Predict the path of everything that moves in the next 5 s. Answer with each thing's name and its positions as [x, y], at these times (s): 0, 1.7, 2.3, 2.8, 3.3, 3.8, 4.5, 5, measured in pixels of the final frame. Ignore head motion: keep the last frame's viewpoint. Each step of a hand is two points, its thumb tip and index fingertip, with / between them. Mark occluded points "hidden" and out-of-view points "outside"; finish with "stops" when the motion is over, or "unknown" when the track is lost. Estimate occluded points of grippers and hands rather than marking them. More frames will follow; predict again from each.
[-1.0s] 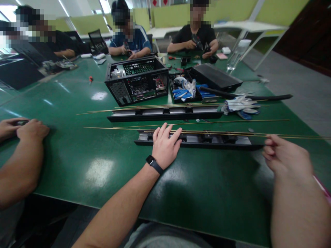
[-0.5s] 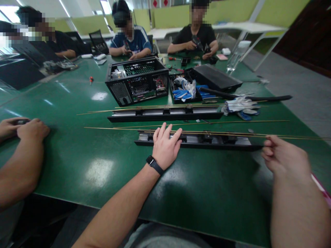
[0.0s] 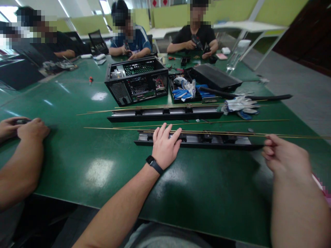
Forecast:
long thin brass rod: [239, 134] [246, 135] [238, 135] [228, 135] [218, 134] [208, 133] [201, 133] [195, 132]
right hand: [264, 137]/[269, 137] [273, 139]/[279, 139] [263, 136]/[267, 137] unknown

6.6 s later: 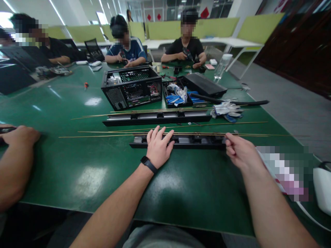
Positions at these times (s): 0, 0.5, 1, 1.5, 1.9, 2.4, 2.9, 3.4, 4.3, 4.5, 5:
right hand: [221, 130]/[230, 137] [221, 130]/[229, 137] [224, 130]/[230, 136] [223, 131]/[229, 136] [223, 129]/[229, 136] [227, 130]/[232, 136] [227, 131]/[232, 136] [228, 131]/[233, 136] [227, 130]/[232, 136] [229, 132]/[232, 137] [228, 130]/[233, 136]

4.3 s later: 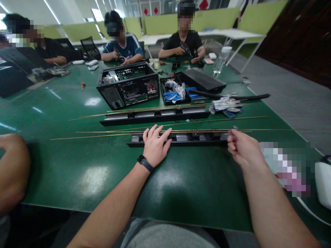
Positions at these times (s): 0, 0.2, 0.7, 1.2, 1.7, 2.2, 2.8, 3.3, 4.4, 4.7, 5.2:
long thin brass rod: [176, 132] [176, 133] [176, 132] [176, 133] [176, 133] [176, 133] [173, 133] [170, 133] [169, 133] [168, 132] [171, 133]
right hand: [226, 126]/[231, 132] [228, 128]/[231, 133] [226, 126]/[231, 132] [227, 126]/[232, 133] [226, 125]/[232, 133] [227, 127]/[234, 132] [222, 126]/[231, 133] [218, 127]/[227, 133] [215, 126]/[223, 133] [213, 126]/[222, 133] [226, 126]/[236, 134]

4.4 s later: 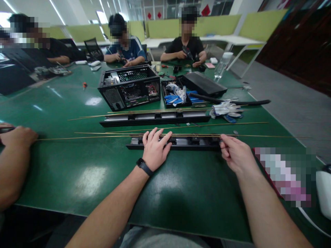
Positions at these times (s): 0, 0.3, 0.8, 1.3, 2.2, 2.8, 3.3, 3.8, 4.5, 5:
long thin brass rod: [169, 136] [168, 135] [171, 136] [171, 136] [177, 136] stops
right hand: [216, 130]/[224, 138] [213, 131]/[222, 138] [227, 131]/[236, 139] [223, 132]/[229, 138] [229, 131]/[234, 138] stops

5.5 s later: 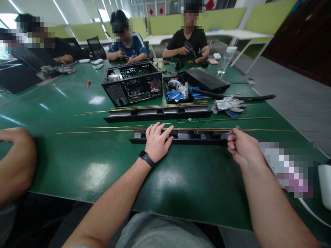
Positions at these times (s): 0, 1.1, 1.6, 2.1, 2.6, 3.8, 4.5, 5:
long thin brass rod: hidden [180, 130] [177, 131] [174, 131] [170, 131] [182, 131] [184, 131] [186, 131]

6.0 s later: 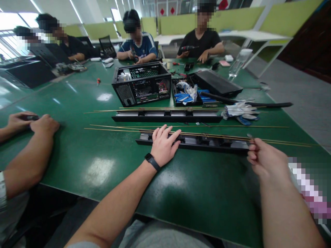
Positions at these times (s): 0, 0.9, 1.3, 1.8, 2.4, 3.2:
long thin brass rod: [201, 136] [203, 136] [201, 137] [198, 138] [204, 137] [218, 137]
right hand: [250, 140]/[253, 142] [247, 139]/[251, 142] [240, 133]/[246, 142] [241, 131]/[245, 141] [244, 138]/[249, 143] [257, 142]/[259, 142]

